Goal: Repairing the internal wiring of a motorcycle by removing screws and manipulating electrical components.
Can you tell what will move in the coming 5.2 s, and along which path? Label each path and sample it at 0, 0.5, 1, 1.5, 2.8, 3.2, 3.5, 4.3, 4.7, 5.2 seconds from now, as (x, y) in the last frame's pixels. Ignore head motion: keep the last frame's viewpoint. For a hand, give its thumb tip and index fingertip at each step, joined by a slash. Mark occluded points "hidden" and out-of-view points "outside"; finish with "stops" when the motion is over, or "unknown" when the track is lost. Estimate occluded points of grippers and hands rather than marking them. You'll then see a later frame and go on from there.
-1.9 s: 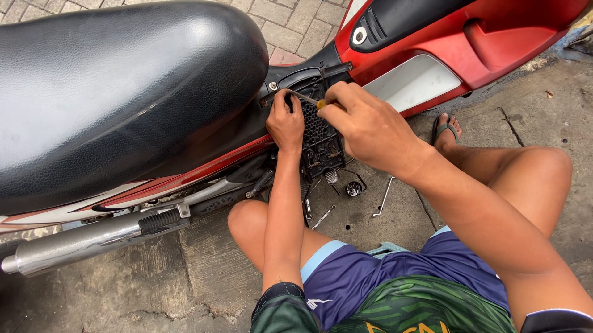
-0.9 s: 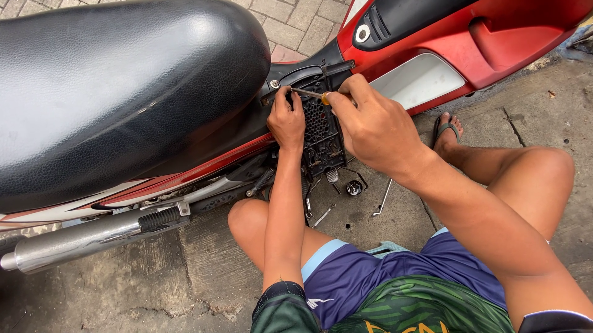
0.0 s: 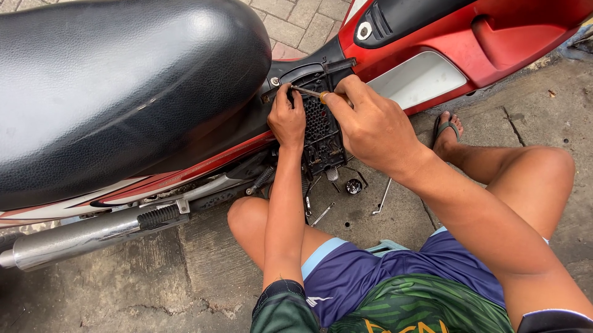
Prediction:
left hand: (290, 91)/(288, 84) (290, 92)/(287, 83) (291, 92)/(286, 84) (292, 92)/(287, 89) (293, 94)/(288, 94) stops
right hand: (339, 103)/(331, 101) (324, 113)/(327, 88) (325, 110)/(330, 90) (326, 106)/(329, 87) (331, 105)/(327, 86) (337, 110)/(330, 89) (323, 109)/(328, 96) (335, 117)/(335, 81) (325, 103)/(328, 90) (323, 100)/(324, 84)

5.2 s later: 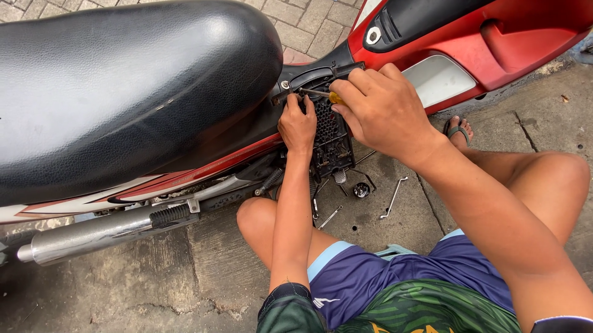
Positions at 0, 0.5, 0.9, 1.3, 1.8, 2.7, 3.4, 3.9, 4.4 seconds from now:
right hand: (334, 103)/(336, 88) (345, 110)/(337, 76) (334, 104)/(340, 85) (339, 113)/(331, 93) (335, 111)/(338, 82) (337, 109)/(342, 80) (335, 105)/(342, 90) (334, 117)/(341, 113) (334, 122)/(326, 81)

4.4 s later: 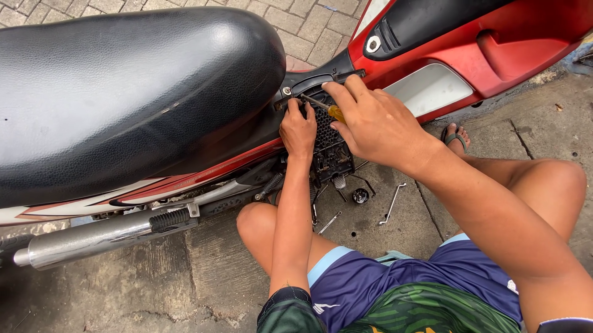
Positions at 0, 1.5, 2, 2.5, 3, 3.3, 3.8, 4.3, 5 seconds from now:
yellow-handled screwdriver: (332, 110) (340, 102) (339, 101) (338, 100) (338, 101) (339, 101) (340, 100) (340, 99) (322, 97)
right hand: (337, 125)/(329, 86) (353, 111)/(338, 80) (348, 109)/(354, 104) (349, 110)/(357, 103) (348, 109)/(356, 101) (349, 110)/(356, 102) (354, 109)/(358, 99) (353, 109)/(357, 100) (335, 108)/(333, 101)

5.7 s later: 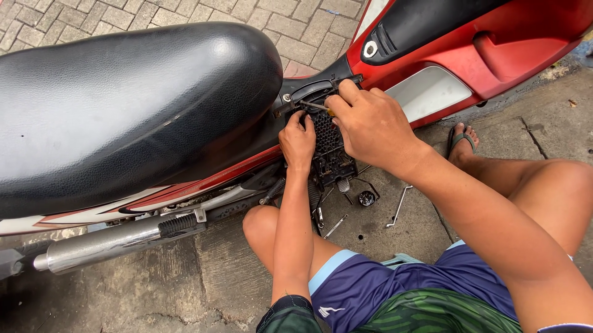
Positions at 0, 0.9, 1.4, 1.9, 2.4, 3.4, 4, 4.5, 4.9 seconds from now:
right hand: (338, 118)/(336, 110) (338, 117)/(336, 109) (338, 117)/(337, 100) (332, 113)/(340, 100) (341, 117)/(326, 97) (343, 123)/(334, 85) (357, 112)/(336, 107) (339, 106)/(340, 98) (335, 113)/(343, 108)

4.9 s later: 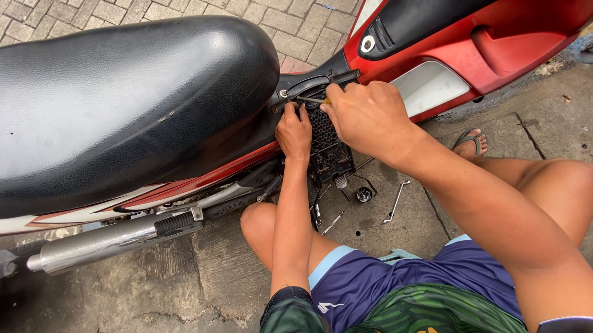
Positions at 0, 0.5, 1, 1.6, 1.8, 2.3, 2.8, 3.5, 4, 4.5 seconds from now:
yellow-handled screwdriver: (325, 101) (320, 104) (327, 108) (338, 98) (364, 98) (387, 151) (344, 104) (340, 106) stops
right hand: (332, 106)/(340, 101) (328, 112)/(330, 104) (330, 119)/(336, 105) (342, 106)/(346, 94) (369, 104)/(373, 94) (393, 155)/(397, 147) (350, 110)/(350, 104) (348, 113)/(345, 107) (343, 111)/(341, 111) (343, 110)/(341, 110)

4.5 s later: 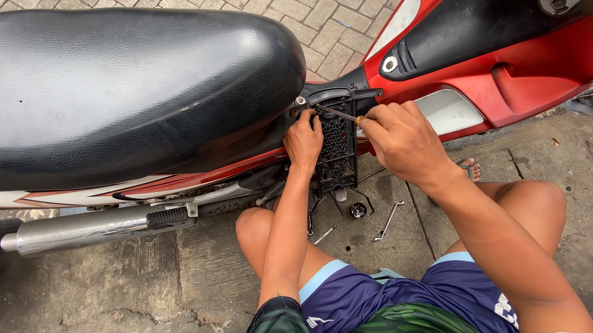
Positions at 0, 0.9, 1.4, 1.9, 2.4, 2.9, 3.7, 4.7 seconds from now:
yellow-handled screwdriver: (359, 120) (339, 113) (322, 110) (323, 109) (333, 109) (332, 109) (334, 110) (395, 146)
left hand: (313, 118)/(313, 114) (313, 119)/(313, 115) (311, 121)/(313, 114) (311, 121)/(313, 113) (314, 118)/(313, 114) (315, 116)/(313, 115) (315, 116)/(313, 116) (303, 125)/(308, 117)
right hand: (365, 125)/(364, 125) (356, 115)/(353, 121) (348, 117)/(345, 120) (343, 116)/(344, 117) (348, 121)/(350, 115) (347, 121)/(350, 116) (346, 119)/(351, 111) (399, 154)/(405, 145)

